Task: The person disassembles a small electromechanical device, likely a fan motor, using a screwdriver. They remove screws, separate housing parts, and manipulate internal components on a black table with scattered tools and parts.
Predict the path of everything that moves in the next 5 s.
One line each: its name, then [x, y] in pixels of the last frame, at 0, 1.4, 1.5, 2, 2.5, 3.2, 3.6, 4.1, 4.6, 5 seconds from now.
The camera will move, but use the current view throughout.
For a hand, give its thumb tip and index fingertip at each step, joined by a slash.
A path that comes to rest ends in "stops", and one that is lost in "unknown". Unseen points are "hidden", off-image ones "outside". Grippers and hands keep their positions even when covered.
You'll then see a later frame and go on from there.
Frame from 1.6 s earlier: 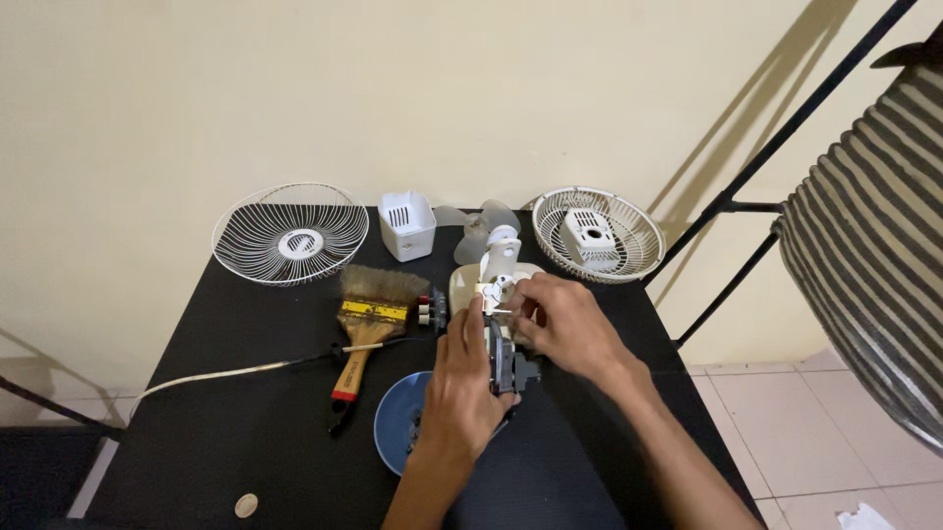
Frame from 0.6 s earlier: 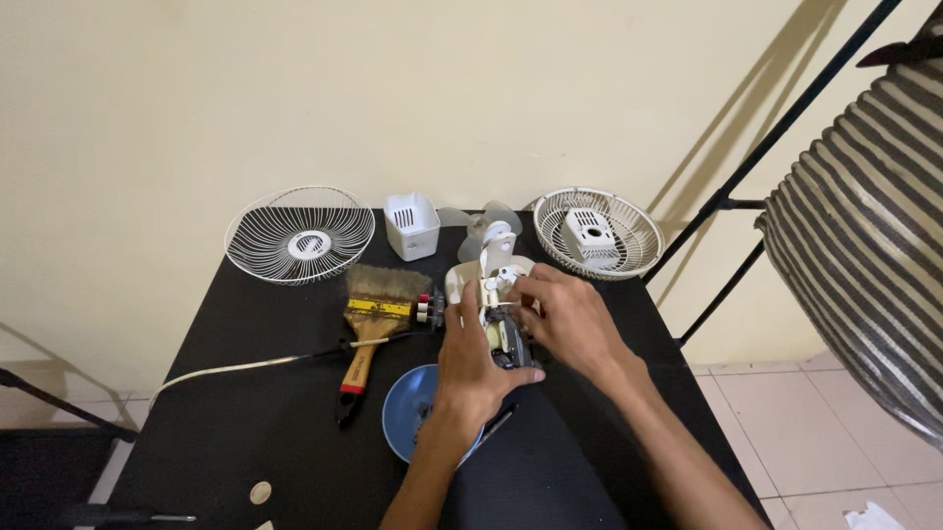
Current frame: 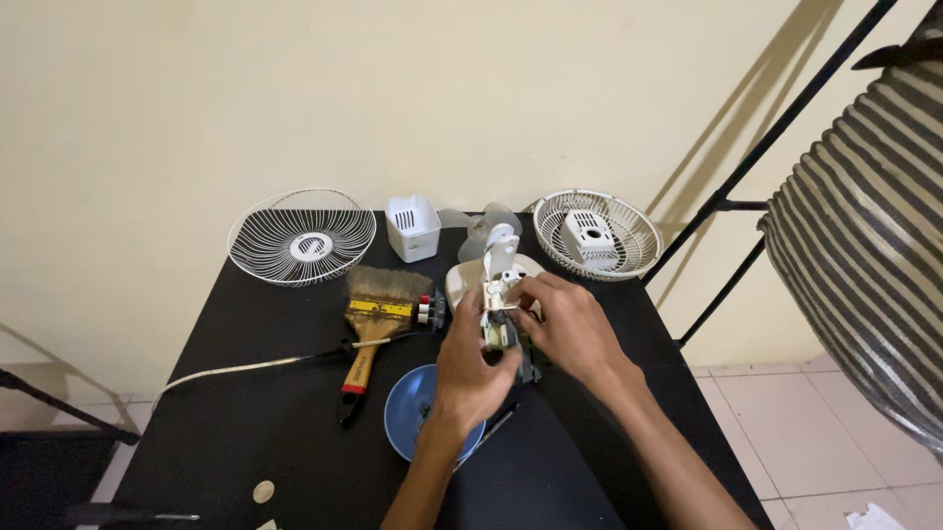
grey fan motor: [502, 339] [516, 356] [515, 357] [517, 357] stops
white fan base with stand: [492, 280] [492, 278] [492, 277] [495, 275] [491, 275] [480, 268] [452, 280] [443, 287] [444, 293] [447, 285]
left hand: [516, 350]/[476, 282] [518, 352]/[510, 310] [517, 333]/[512, 310] [497, 297]/[496, 315] [490, 298]/[493, 317] [489, 304]/[496, 315] [485, 311]/[490, 319] [479, 316]/[472, 330] [461, 345]/[450, 320] [441, 378]/[436, 367]
right hand: [517, 317]/[513, 299] [526, 326]/[520, 306] [523, 328]/[516, 309] [542, 335]/[537, 312] [567, 373]/[558, 360] [550, 406]/[553, 385] [544, 405]/[557, 388] [544, 397]/[560, 387] [545, 389]/[563, 383] [534, 398]/[545, 391]

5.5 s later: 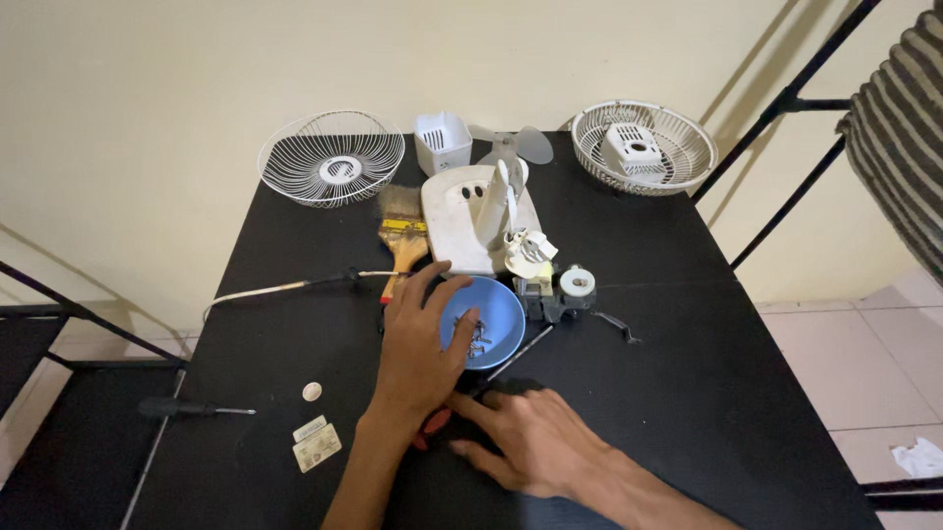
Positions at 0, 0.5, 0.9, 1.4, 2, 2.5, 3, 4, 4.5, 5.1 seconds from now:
grey fan motor: [556, 296] [556, 296] [556, 296] [556, 296] [556, 296] [556, 296] [556, 296] [571, 263] [573, 283] [580, 288]
long screwdriver with red and black handle: [479, 387] [559, 399] [627, 375] [637, 370] [662, 385] [724, 425] [684, 332] [668, 319] [667, 322] [610, 272]
small flat metal link: [616, 325] [616, 325] [616, 325] [616, 325] [652, 277] [657, 265] [692, 276] stops
left hand: [471, 314]/[465, 281] [467, 309]/[461, 281] [540, 310]/[546, 253] [559, 301]/[614, 230] [622, 319]/[624, 292] [619, 314]/[647, 282] [553, 275]/[583, 232] [564, 262]/[592, 246] [532, 281]/[595, 249] [539, 281]/[592, 251]
right hand: [465, 450]/[453, 395] [519, 438]/[546, 424] [618, 411]/[622, 400] [643, 393]/[639, 382] [653, 416]/[665, 411] [743, 450]/[739, 452] [712, 349]/[695, 304] [698, 339]/[679, 305] [692, 349]/[679, 308] [586, 318]/[607, 289]

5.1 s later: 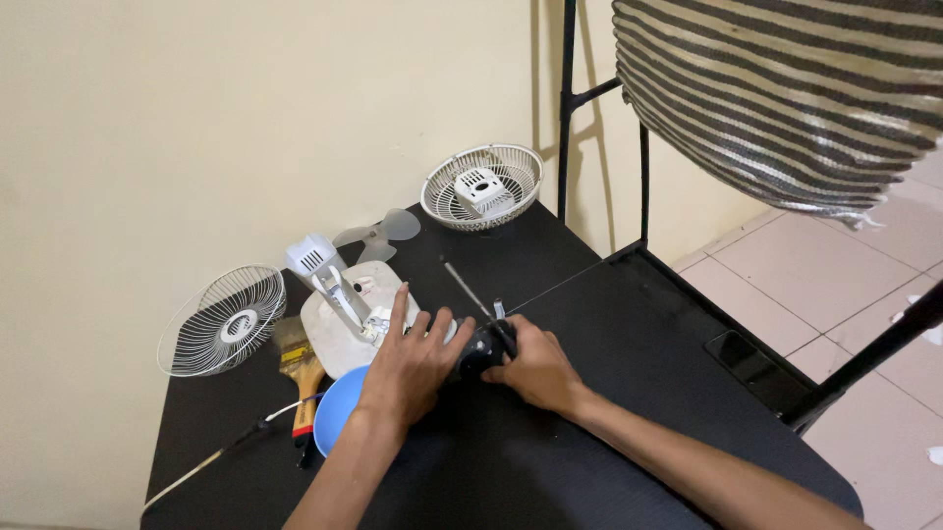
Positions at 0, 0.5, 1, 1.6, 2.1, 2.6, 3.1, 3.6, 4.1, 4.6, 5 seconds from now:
grey fan motor: [471, 350] [455, 356] [433, 338] [383, 321] [366, 305] [349, 301] [354, 308] [344, 310] [352, 310] [349, 310] [360, 313]
long screwdriver with red and black handle: [494, 324] [487, 324] [470, 296] [436, 268] [467, 237] [572, 245] [577, 245] [576, 245] [574, 245] [576, 248] [569, 254]
left hand: [434, 361]/[465, 316] [418, 401]/[458, 321] [422, 403]/[435, 296] [427, 374]/[404, 273] [427, 369]/[399, 279] [427, 358]/[401, 270] [434, 364]/[418, 276] [432, 361]/[415, 276] [434, 365]/[417, 277] stops
right hand: [484, 375]/[496, 340] [474, 362]/[478, 335] [455, 328]/[460, 325] [416, 297]/[445, 298] [459, 278]/[479, 278] [607, 262]/[609, 245] [604, 255]/[612, 243] [605, 255]/[610, 242] [600, 257]/[605, 243] [604, 250]/[604, 249] [601, 262]/[609, 249]

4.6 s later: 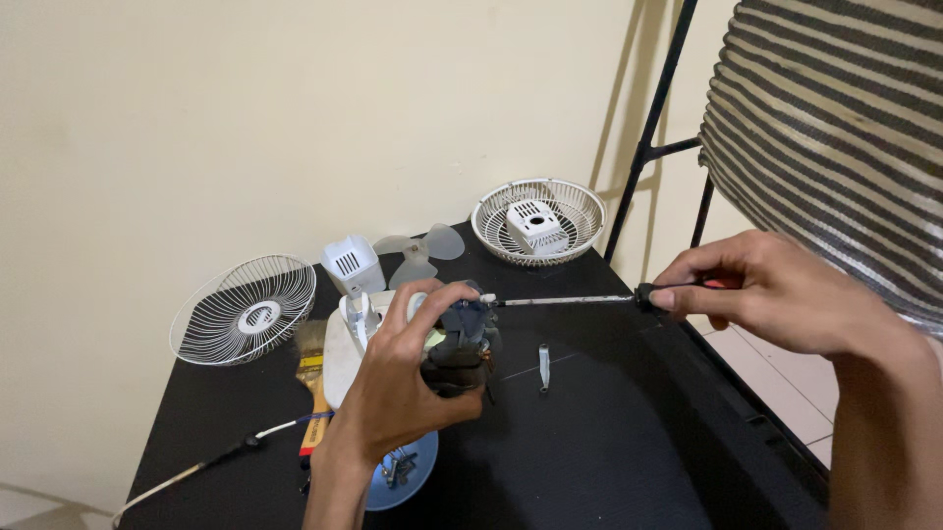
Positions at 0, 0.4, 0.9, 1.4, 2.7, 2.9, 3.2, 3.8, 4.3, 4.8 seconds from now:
long screwdriver with red and black handle: [638, 296] [630, 301] [626, 301] [622, 296] stops
right hand: [671, 305]/[667, 302] [666, 317]/[675, 305] [667, 321]/[675, 312] [657, 309]/[666, 305] [636, 325]/[655, 304] [646, 322]/[655, 298] [637, 311]/[652, 308] [633, 326]/[646, 296] [631, 320]/[650, 311] [629, 311]/[643, 305]

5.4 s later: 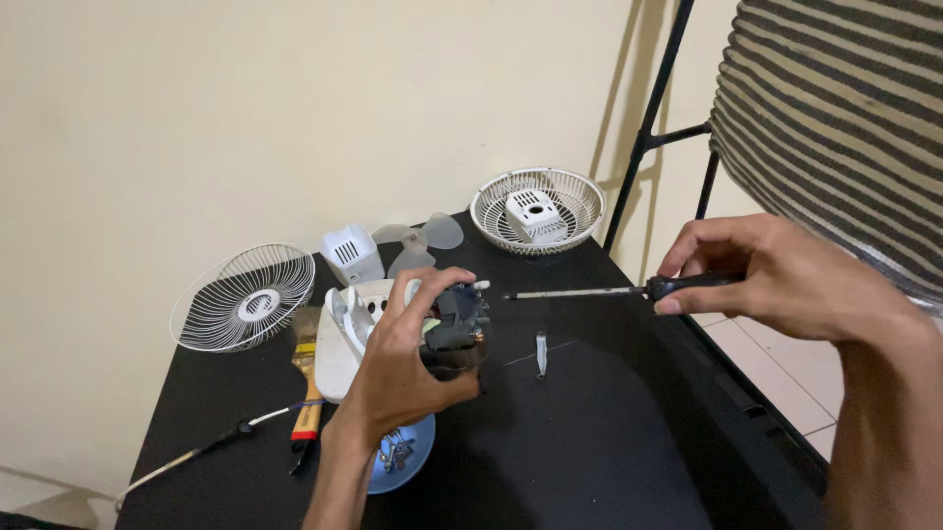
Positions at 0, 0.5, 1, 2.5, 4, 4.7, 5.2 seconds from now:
grey fan motor: [454, 328] [452, 327] [451, 329] [450, 330] [452, 332] [377, 265] [350, 270]
long screwdriver with red and black handle: [648, 290] [632, 293] [628, 297] [619, 302] [629, 301] [596, 300] [555, 336]
left hand: [470, 377]/[472, 279] [468, 380]/[470, 283] [471, 377]/[477, 281] [469, 384]/[470, 286] [474, 386]/[474, 284] [400, 312]/[333, 221] [372, 312]/[295, 231]
right hand: [662, 317]/[668, 289] [644, 319]/[662, 296] [639, 311]/[654, 302] [648, 300]/[666, 303] [657, 323]/[671, 319] [599, 320]/[610, 321] [564, 351]/[578, 357]

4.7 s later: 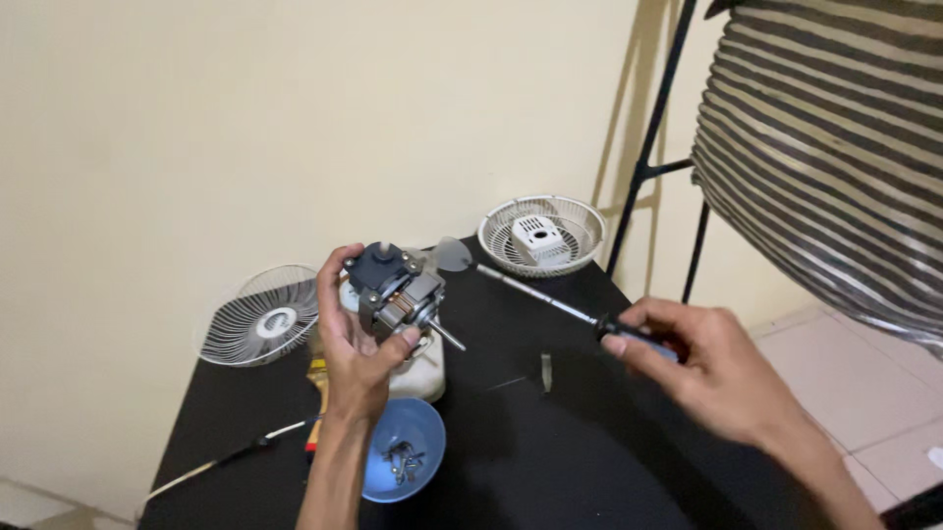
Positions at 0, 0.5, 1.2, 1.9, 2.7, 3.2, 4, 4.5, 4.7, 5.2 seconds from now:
grey fan motor: [396, 289] [371, 293] [373, 293] [375, 295] [374, 294] [377, 297] [408, 312] [423, 319] [420, 319] [409, 313]
long screwdriver with red and black handle: [601, 324] [562, 357] [563, 354] [562, 357] [561, 357] [562, 358] [573, 373] [572, 378] [575, 378] [566, 380]
left hand: [417, 333]/[356, 247] [392, 333]/[322, 256] [395, 333]/[325, 257] [400, 333]/[325, 259] [401, 333]/[323, 258] [406, 333]/[329, 259] [445, 351]/[363, 264] [456, 362]/[393, 277] [454, 362]/[388, 275] [442, 357]/[377, 274]
right hand: [604, 343]/[615, 344] [570, 372]/[584, 378] [569, 372]/[584, 380] [569, 376]/[583, 381] [569, 376]/[582, 381] [570, 378]/[582, 381] [572, 401]/[591, 380] [580, 384]/[583, 405] [576, 404]/[592, 383] [568, 405]/[581, 387]

